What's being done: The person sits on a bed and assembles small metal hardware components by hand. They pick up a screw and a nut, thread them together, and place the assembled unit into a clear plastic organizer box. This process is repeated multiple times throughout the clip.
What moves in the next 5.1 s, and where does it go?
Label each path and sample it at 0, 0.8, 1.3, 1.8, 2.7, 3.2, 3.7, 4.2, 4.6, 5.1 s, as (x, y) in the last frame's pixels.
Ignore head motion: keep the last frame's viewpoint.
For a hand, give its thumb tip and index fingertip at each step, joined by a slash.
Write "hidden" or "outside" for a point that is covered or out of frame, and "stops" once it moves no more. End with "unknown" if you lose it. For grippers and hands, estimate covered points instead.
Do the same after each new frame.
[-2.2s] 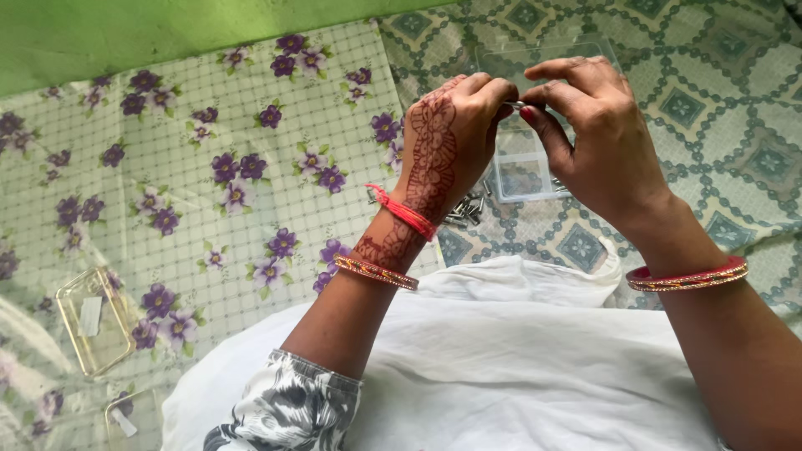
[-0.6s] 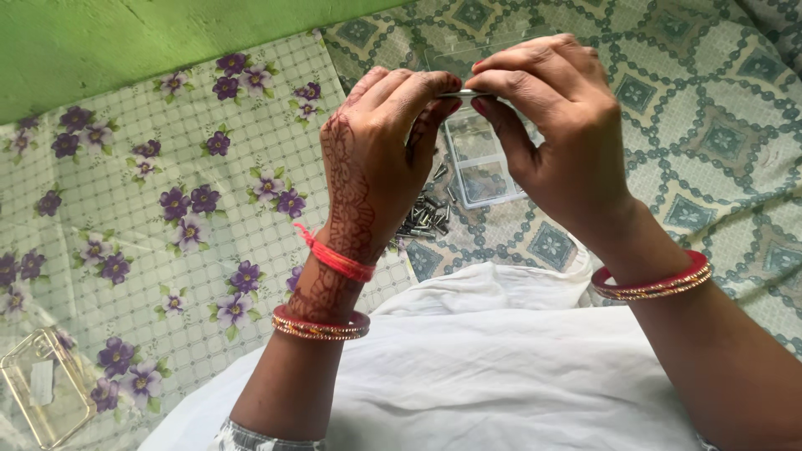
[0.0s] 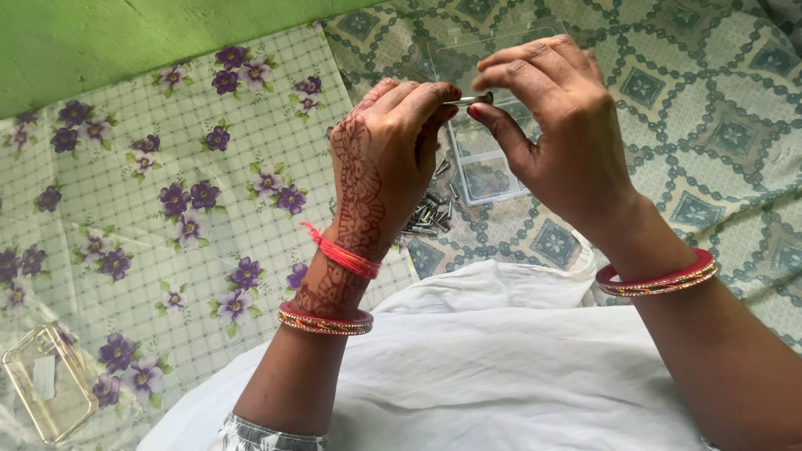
long silver screw with nut: (469, 100) (468, 97) (460, 113) (457, 117) (461, 130) (456, 118) (448, 121) (450, 122) (445, 125) (451, 120)
left hand: (443, 106)/(450, 91) (449, 105)/(456, 85) (442, 113)/(455, 92) (441, 112)/(440, 101) (449, 123)/(459, 113) (437, 112)/(448, 96) (377, 64)/(432, 92) (436, 121)/(447, 105) (441, 126)/(452, 110) (448, 127)/(442, 119)
right hand: (473, 112)/(485, 96) (473, 104)/(476, 86) (467, 126)/(472, 105) (471, 130)/(477, 116) (463, 141)/(470, 130) (465, 127)/(466, 113) (466, 133)/(472, 121) (463, 133)/(471, 123) (464, 129)/(468, 117) (465, 124)/(466, 114)

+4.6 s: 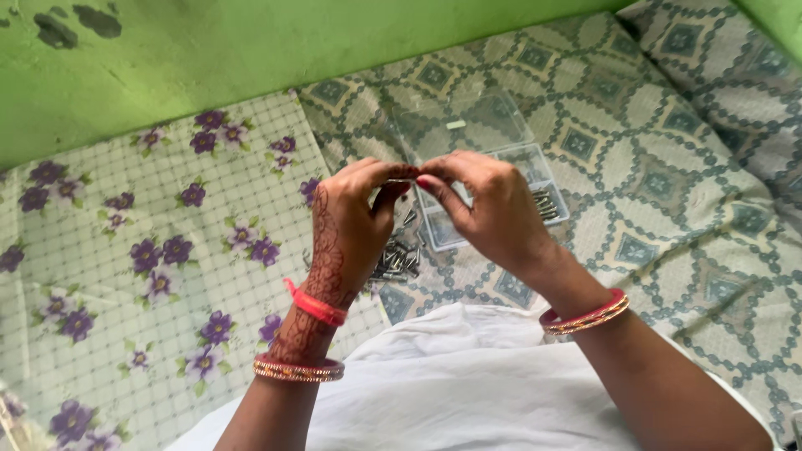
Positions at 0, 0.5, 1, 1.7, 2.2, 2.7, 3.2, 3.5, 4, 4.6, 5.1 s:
long silver screw with nut: (406, 180) (411, 177) (414, 180) (412, 178) (523, 153) (511, 205) (497, 214) (491, 219) (491, 223) (495, 222) hidden
left hand: (403, 182)/(412, 168) (409, 182)/(404, 175) (414, 179)/(406, 179) (416, 177)/(401, 174) (400, 183)/(395, 181) (377, 229)/(379, 225) (370, 241)/(371, 238) (357, 245)/(356, 241) (365, 255)/(373, 242) stops
right hand: (423, 184)/(426, 173) (424, 180)/(424, 171) (421, 182)/(422, 170) (423, 182)/(419, 169) (510, 160)/(506, 156) (514, 217)/(512, 209) (499, 210)/(492, 208) (494, 215)/(488, 213) (500, 218)/(488, 215) (515, 217)/(497, 221) (474, 188)/(466, 182)

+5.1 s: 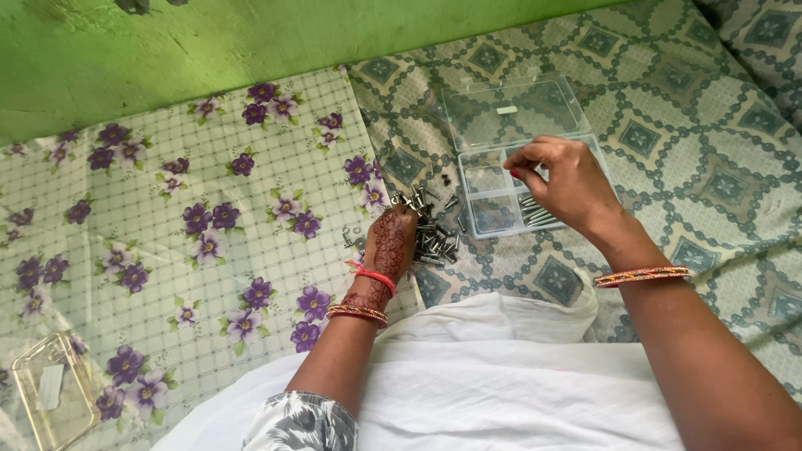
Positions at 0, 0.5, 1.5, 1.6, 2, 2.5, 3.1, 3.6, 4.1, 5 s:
long silver screw with nut: hidden hidden (443, 160) (452, 159) (469, 149) (470, 155) (474, 157) (472, 155) (473, 155) (478, 158)
left hand: (403, 231)/(408, 225) (398, 223)/(400, 226) (443, 172)/(442, 175) (447, 161)/(452, 160) (469, 151)/(464, 124) (469, 159)/(466, 141) (470, 158)/(470, 147) (470, 159)/(468, 143) (469, 160)/(470, 143) (467, 162)/(466, 152)
right hand: (516, 171)/(508, 166) (485, 185)/(484, 179) (468, 193)/(463, 175) (466, 191)/(461, 166) (488, 160)/(486, 145) (490, 163)/(489, 146) (492, 160)/(482, 152) (491, 163)/(485, 145) (493, 159)/(486, 145) (491, 158)/(483, 151)

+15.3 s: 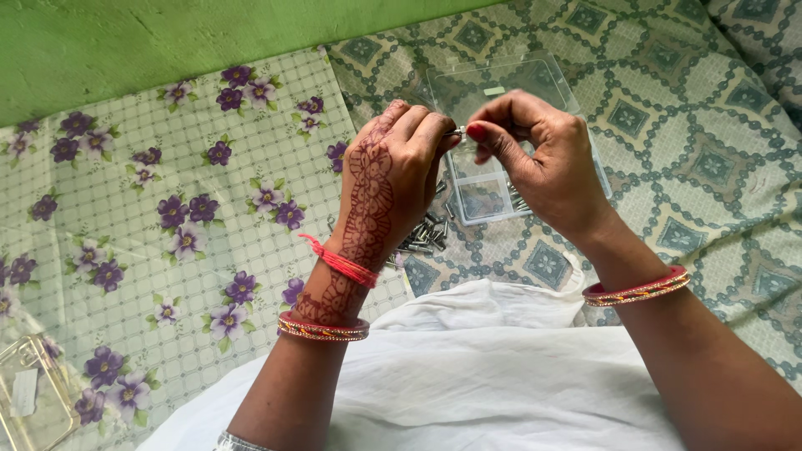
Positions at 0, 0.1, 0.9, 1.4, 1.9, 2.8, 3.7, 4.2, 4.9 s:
right hand: (472, 133)/(469, 128) (471, 141)/(474, 120) (476, 129)/(473, 123) (475, 141)/(477, 115) (474, 142)/(476, 121) (476, 139)/(477, 110) (488, 121)/(475, 129) (488, 121)/(478, 135) (483, 125)/(473, 130)

